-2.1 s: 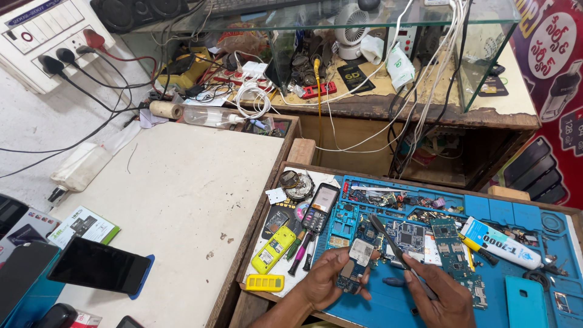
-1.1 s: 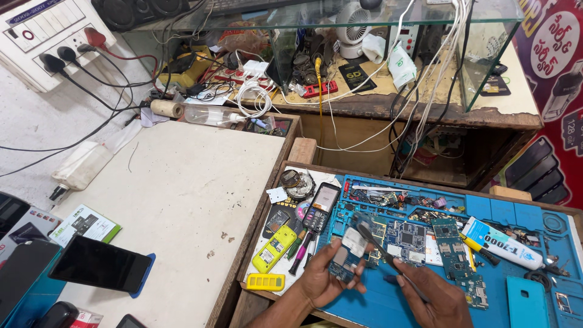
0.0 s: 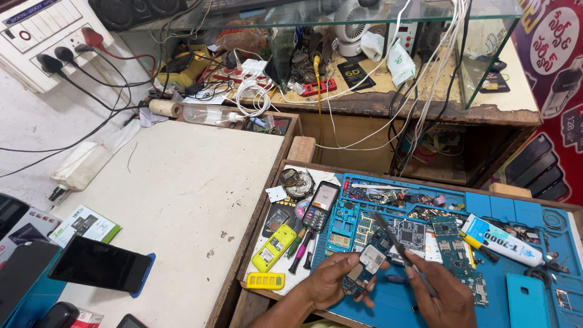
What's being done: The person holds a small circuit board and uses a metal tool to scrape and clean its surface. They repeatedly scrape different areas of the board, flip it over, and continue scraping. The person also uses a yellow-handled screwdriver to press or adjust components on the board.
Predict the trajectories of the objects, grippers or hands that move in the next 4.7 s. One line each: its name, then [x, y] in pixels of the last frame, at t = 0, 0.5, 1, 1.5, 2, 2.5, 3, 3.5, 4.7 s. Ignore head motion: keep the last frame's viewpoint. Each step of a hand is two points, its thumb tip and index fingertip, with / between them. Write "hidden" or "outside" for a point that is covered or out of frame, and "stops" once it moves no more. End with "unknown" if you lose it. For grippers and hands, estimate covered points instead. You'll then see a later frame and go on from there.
small blue circuit board with silver shields: [368, 264] [359, 254] [355, 250] [357, 253] [356, 249] [372, 284] [373, 287] [383, 266] [368, 260]
grey and white toothbrush-style cleaning tool: [404, 255] [402, 255] [397, 256] [399, 255] [407, 253] [413, 252] [406, 255] [422, 244] [405, 252]
left hand: [354, 253]/[381, 267] [342, 242]/[377, 253] [341, 242]/[371, 245] [345, 248]/[373, 246] [340, 246]/[370, 244] [361, 268]/[379, 294] [360, 266]/[378, 293] [345, 248]/[372, 262] [332, 231]/[362, 237]
right hand: [410, 273]/[409, 254] [405, 273]/[406, 256] [405, 276]/[404, 255] [407, 276]/[406, 254] [414, 271]/[413, 251] [404, 285]/[406, 258] [399, 298]/[403, 265] [401, 286]/[415, 252] [394, 288]/[398, 257]

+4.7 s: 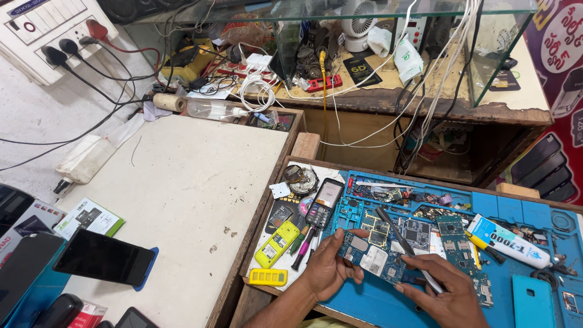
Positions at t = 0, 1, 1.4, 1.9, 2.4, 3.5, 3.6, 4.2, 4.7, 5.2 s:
small blue circuit board with silver shields: [372, 259] [374, 259] [374, 260] [375, 262] [386, 247] [391, 251] [393, 250] [393, 250] [375, 233] [372, 238]
grey and white toothbrush-style cleaning tool: [409, 251] [411, 247] [411, 247] [411, 248] [428, 242] [432, 239] [434, 238] [434, 237] [431, 246] [390, 264]
left hand: [336, 229]/[366, 236] [366, 270]/[368, 239] [366, 271]/[370, 241] [369, 275]/[369, 243] [349, 238]/[360, 246] [355, 247]/[367, 231] [358, 248]/[369, 231] [370, 264]/[367, 228] [362, 253]/[352, 223] [362, 259]/[352, 224]
right hand: [397, 288]/[402, 257] [395, 288]/[404, 252] [396, 288]/[404, 252] [395, 291]/[404, 258] [405, 279]/[418, 245] [412, 274]/[424, 241] [415, 273]/[430, 239] [417, 272]/[429, 239] [438, 267]/[431, 248] [405, 283]/[396, 260]

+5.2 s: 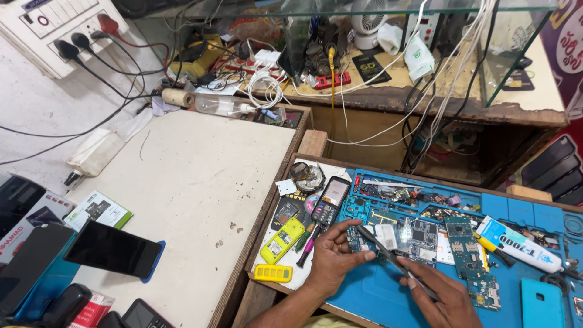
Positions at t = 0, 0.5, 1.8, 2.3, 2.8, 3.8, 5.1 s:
small blue circuit board with silver shields: [380, 237] [358, 271] [383, 275] [353, 240] [345, 231] [351, 238] [349, 240]
grey and white toothbrush-style cleaning tool: [397, 263] [393, 270] [408, 251] [420, 242] [399, 259] [401, 258] [393, 264]
left hand: [369, 257]/[359, 223] [341, 233]/[361, 218] [386, 302]/[397, 258] [367, 253]/[353, 224] [361, 240]/[341, 217] [366, 251]/[348, 224] [364, 251]/[351, 221]
right hand: [412, 282]/[403, 259] [411, 289]/[400, 269] [415, 270]/[411, 275] [424, 270]/[421, 244] [411, 279]/[406, 255] [409, 273]/[405, 252] [402, 277]/[396, 254]

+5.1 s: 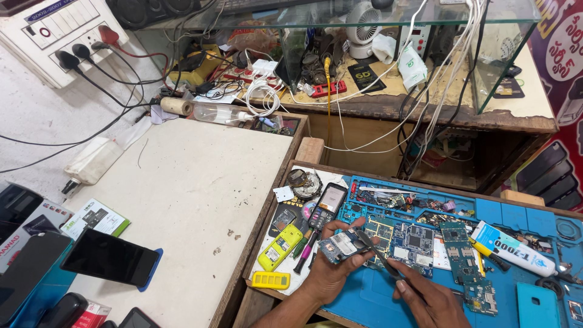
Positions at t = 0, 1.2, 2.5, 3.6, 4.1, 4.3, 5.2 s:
small blue circuit board with silver shields: [345, 245] [344, 245] [345, 246] [355, 255] [344, 245] [343, 248] [381, 275]
grey and white toothbrush-style cleaning tool: [390, 269] [390, 267] [395, 266] [397, 264] [396, 264] [400, 262] [409, 271]
left hand: [360, 256]/[347, 226] [320, 261]/[352, 214] [300, 242]/[365, 224] [333, 278]/[365, 220] [318, 265]/[356, 220] [303, 261]/[363, 231] [334, 260]/[383, 284]
right hand: [399, 281]/[392, 259] [399, 282]/[393, 256] [403, 283]/[398, 258] [402, 280]/[400, 258] [403, 283]/[399, 257] [408, 281]/[406, 254] [404, 287]/[403, 281]

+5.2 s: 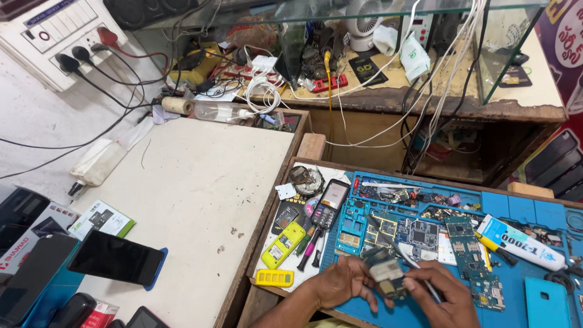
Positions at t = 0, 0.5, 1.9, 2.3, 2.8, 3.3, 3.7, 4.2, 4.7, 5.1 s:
small blue circuit board with silver shields: [385, 272] [395, 260] [395, 263] [395, 261] [381, 243] [376, 250] [379, 257] [385, 264] [395, 270] [401, 282]
grey and white toothbrush-style cleaning tool: [414, 268] [410, 261] [407, 262] [407, 262] [406, 264] [403, 257] [405, 258] [413, 250] [424, 245] [425, 245]
left hand: [338, 258]/[388, 282] [380, 274]/[388, 275] [384, 279]/[389, 277] [384, 278]/[387, 279] [372, 260]/[375, 260] [376, 269]/[380, 266] [383, 281]/[386, 270] [341, 239]/[387, 260] [363, 264]/[390, 274] [374, 299]/[393, 283]
right hand: [410, 284]/[409, 278] [414, 277]/[408, 274] [413, 274]/[405, 276] [413, 273]/[408, 271] [408, 278]/[405, 274] [412, 278]/[405, 273] [413, 277]/[408, 275] [421, 272]/[417, 267] [431, 265]/[426, 260] [431, 266]/[426, 259]

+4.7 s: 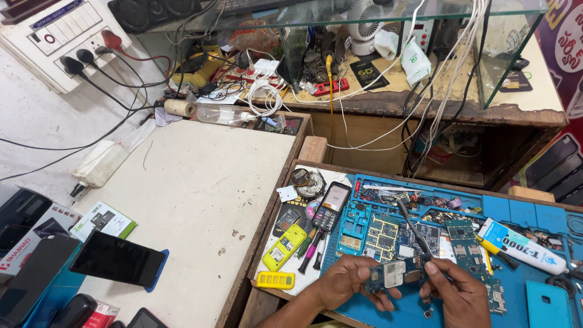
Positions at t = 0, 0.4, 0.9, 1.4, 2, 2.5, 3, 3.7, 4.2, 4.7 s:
small blue circuit board with silver shields: [396, 273] [402, 285] [405, 286] [406, 282] [400, 275] [399, 269] [398, 269] [402, 269] [393, 261] [390, 260]
grey and white toothbrush-style cleaning tool: [424, 248] [426, 248] [430, 247] [445, 257] [445, 254] [451, 254] [447, 255] [451, 257] [445, 256] [437, 256]
left hand: [364, 267]/[391, 277] [375, 302]/[394, 285] [373, 291]/[392, 287] [369, 276]/[389, 280] [364, 268]/[383, 274] [360, 254]/[384, 266] [358, 254]/[382, 269] [365, 258]/[382, 273] [356, 241]/[372, 254] [354, 239]/[370, 250]
right hand: [432, 268]/[427, 263] [432, 269]/[427, 262] [435, 276]/[434, 270] [439, 275]/[441, 273] [435, 273]/[436, 268] [436, 272]/[435, 266] [432, 273]/[435, 268] [436, 270]/[439, 264] [434, 270]/[431, 265] [431, 272]/[425, 269]

